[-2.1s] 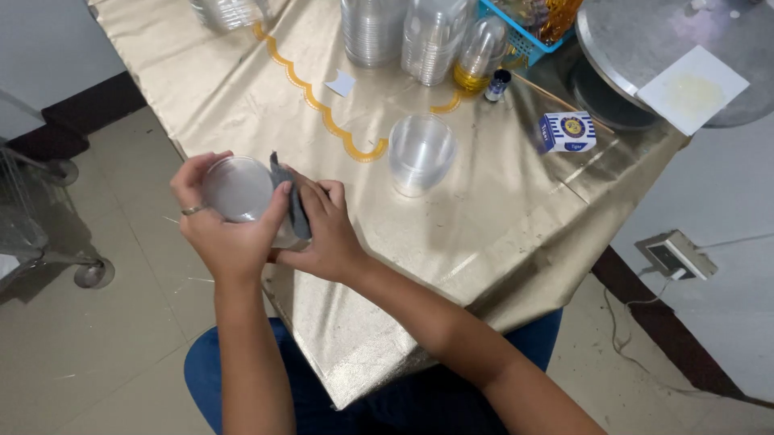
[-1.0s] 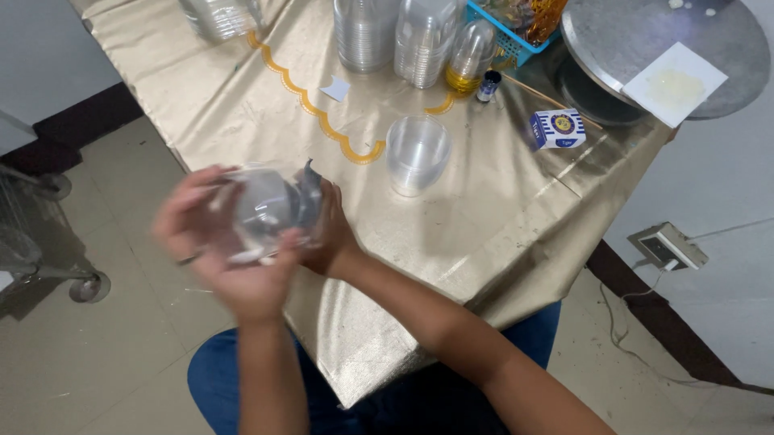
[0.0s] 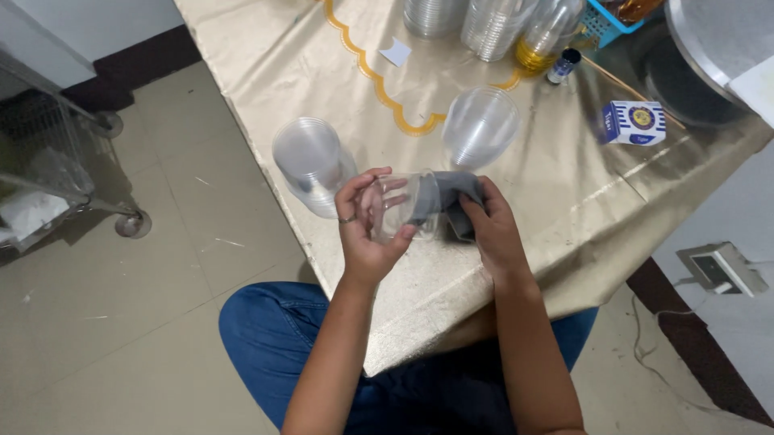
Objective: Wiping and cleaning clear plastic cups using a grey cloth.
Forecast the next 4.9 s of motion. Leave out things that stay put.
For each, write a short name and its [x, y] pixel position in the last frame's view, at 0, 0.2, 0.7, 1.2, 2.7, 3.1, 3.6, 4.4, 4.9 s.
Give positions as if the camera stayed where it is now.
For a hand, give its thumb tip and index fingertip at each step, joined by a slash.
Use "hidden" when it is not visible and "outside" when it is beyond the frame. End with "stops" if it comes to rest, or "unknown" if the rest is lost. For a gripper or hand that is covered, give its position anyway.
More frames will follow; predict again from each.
clear plastic cup: [404, 207] [409, 210] [418, 212] [422, 218] [432, 225] stops
grey cloth: [451, 202] [462, 208] [488, 209] [430, 230] [428, 242] [441, 242] [431, 240] [440, 241] [438, 241]
left hand: [417, 228]/[369, 178] [425, 225]/[385, 176] [432, 232]/[392, 183] [439, 237]/[401, 184] [446, 247]/[405, 194] [449, 252]/[410, 194] [441, 242]/[407, 194] [454, 253]/[415, 194] [452, 252]/[411, 194]
right hand: [462, 197]/[457, 186] [484, 208]/[478, 192] [480, 205]/[503, 200] [487, 229]/[439, 212] [458, 281]/[429, 265] [486, 276]/[439, 239] [455, 277]/[428, 246] [483, 264]/[437, 234] [478, 263]/[434, 233]

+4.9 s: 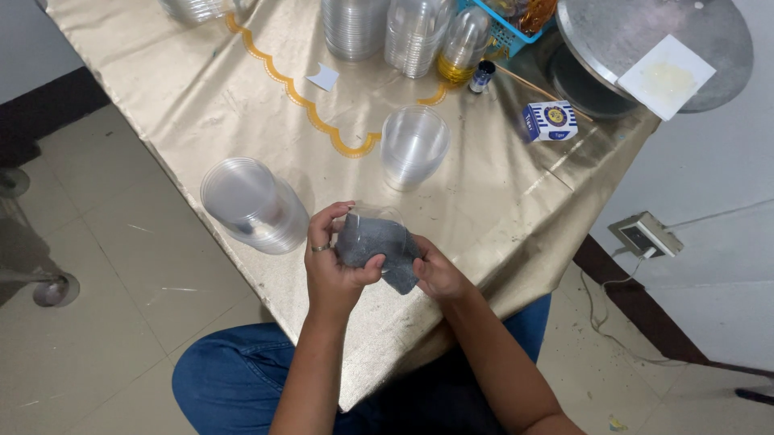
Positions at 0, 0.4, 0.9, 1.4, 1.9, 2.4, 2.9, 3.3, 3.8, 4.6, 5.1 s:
clear plastic cup: [370, 237] [369, 238] [364, 238] [369, 229] [375, 222] [373, 222] [372, 221] [373, 220] [373, 222] [372, 237] [381, 236]
grey cloth: [381, 248] [375, 249] [372, 255] [382, 242] [387, 233] [385, 234] [383, 234] [384, 234] [385, 238] [384, 251] [404, 254]
left hand: [391, 257]/[344, 207] [387, 255]/[343, 208] [367, 244]/[332, 207] [387, 244]/[334, 202] [386, 245]/[339, 202] [383, 243]/[338, 202] [381, 242]/[338, 201] [381, 241]/[339, 202] [387, 249]/[332, 199] [390, 267]/[338, 195] [397, 263]/[338, 190]
right hand: [420, 263]/[378, 241] [407, 271]/[375, 250] [407, 283]/[371, 260] [437, 241]/[386, 232] [441, 237]/[390, 222] [433, 241]/[386, 221] [430, 240]/[385, 221] [429, 241]/[385, 221] [433, 240]/[384, 225] [413, 295]/[378, 241] [457, 289]/[369, 232]

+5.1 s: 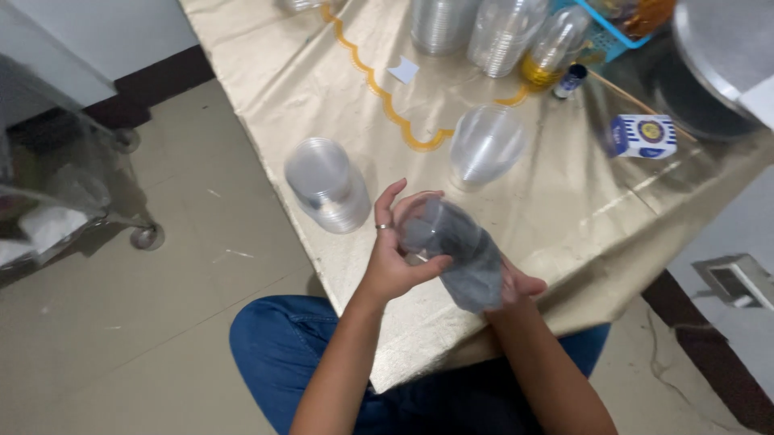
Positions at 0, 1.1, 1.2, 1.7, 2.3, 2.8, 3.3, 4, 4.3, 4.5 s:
clear plastic cup: [438, 232] [425, 217] [430, 217] [439, 226] [444, 217] [440, 213] [425, 242] [447, 218] [441, 228] [458, 224]
grey cloth: [460, 254] [429, 230] [436, 231] [428, 231] [447, 234] [433, 221] [420, 243] [440, 224] [441, 241] [453, 235]
left hand: [451, 261]/[402, 181] [441, 245]/[399, 190] [443, 250]/[412, 192] [442, 256]/[425, 200] [436, 233]/[419, 196] [436, 250]/[416, 205] [443, 254]/[400, 233] [437, 243]/[394, 188] [451, 255]/[396, 189] [445, 248]/[388, 189]
right hand: [512, 296]/[425, 227] [512, 241]/[438, 216] [520, 234]/[441, 211] [499, 244]/[439, 209] [538, 223]/[447, 201] [507, 234]/[438, 201] [501, 236]/[418, 240] [486, 243]/[444, 206] [521, 248]/[436, 215] [537, 238]/[457, 204]

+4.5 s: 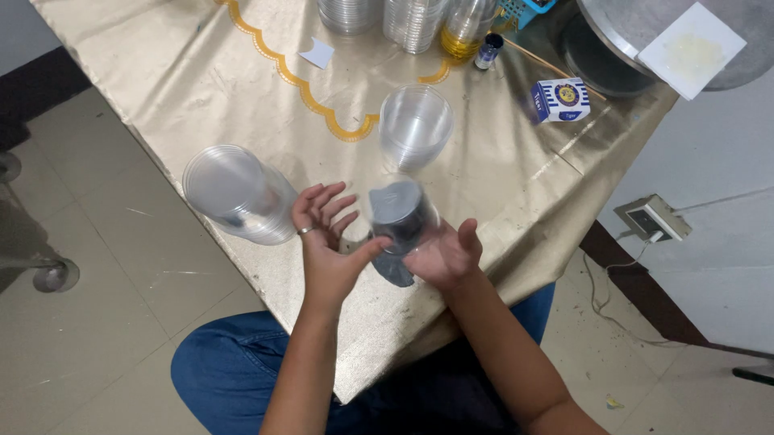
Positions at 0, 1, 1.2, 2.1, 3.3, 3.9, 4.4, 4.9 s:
clear plastic cup: [400, 214] [378, 214] [378, 207] [385, 217] [377, 209] [373, 208] [379, 206] [383, 207]
grey cloth: [397, 226] [382, 232] [383, 230] [384, 231] [384, 233] [375, 224] [381, 227] [387, 228]
left hand: [390, 241]/[321, 188] [390, 241]/[340, 187] [386, 235]/[327, 188] [370, 236]/[341, 176] [379, 231]/[345, 181] [386, 233]/[345, 180] stops
right hand: [478, 219]/[397, 193] [490, 211]/[385, 204] [489, 207]/[386, 200] [485, 219]/[379, 194] [480, 215]/[383, 199] [452, 225]/[370, 204] [482, 215]/[381, 207] [457, 223]/[382, 206]

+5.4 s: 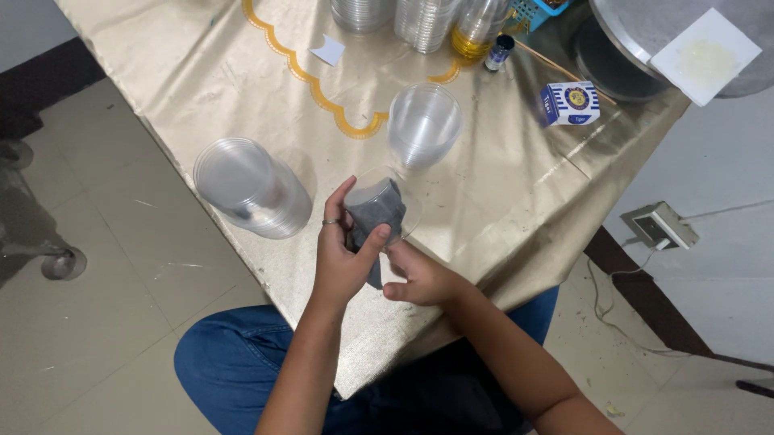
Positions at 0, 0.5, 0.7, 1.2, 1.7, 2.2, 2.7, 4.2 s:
clear plastic cup: [376, 210] [399, 207] [398, 208] [398, 208] [398, 208] [399, 208] [385, 202] [401, 198]
grey cloth: [375, 222] [403, 233] [403, 233] [404, 233] [403, 232] [404, 232] [388, 219] [402, 214]
left hand: [387, 227]/[354, 179] [410, 243]/[374, 179] [409, 243]/[374, 178] [410, 244]/[373, 178] [410, 242]/[374, 177] [412, 244]/[374, 178] [399, 231]/[352, 176] [386, 228]/[361, 180]
right hand: [388, 292]/[360, 224] [433, 210]/[393, 199] [433, 212]/[393, 200] [429, 215]/[397, 201] [429, 214]/[397, 201] [428, 215]/[399, 202] [429, 255]/[391, 223] [464, 220]/[397, 194]

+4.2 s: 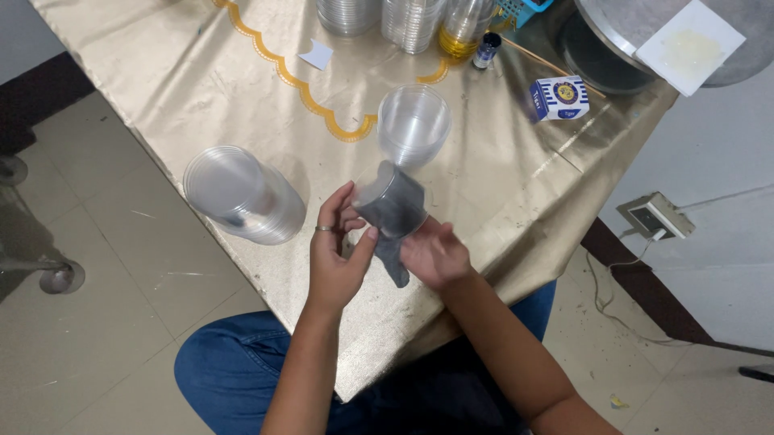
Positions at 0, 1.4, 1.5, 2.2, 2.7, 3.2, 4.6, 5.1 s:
clear plastic cup: [389, 201] [383, 214] [374, 219] [394, 204] [369, 229] [386, 224] [396, 222] [390, 220]
grey cloth: [392, 216] [386, 226] [375, 231] [397, 222] [372, 251] [389, 243] [391, 224] [395, 231]
left hand: [376, 231]/[349, 184] [383, 247]/[347, 187] [385, 250]/[348, 187] [375, 226]/[349, 187] [384, 242]/[363, 189] [380, 242]/[346, 189] [404, 254]/[369, 188] [396, 246]/[364, 187]
right hand: [452, 221]/[386, 197] [436, 236]/[379, 208] [421, 257]/[375, 222] [466, 223]/[397, 199] [434, 260]/[365, 233] [475, 237]/[382, 208] [465, 205]/[380, 200] [453, 212]/[381, 206]

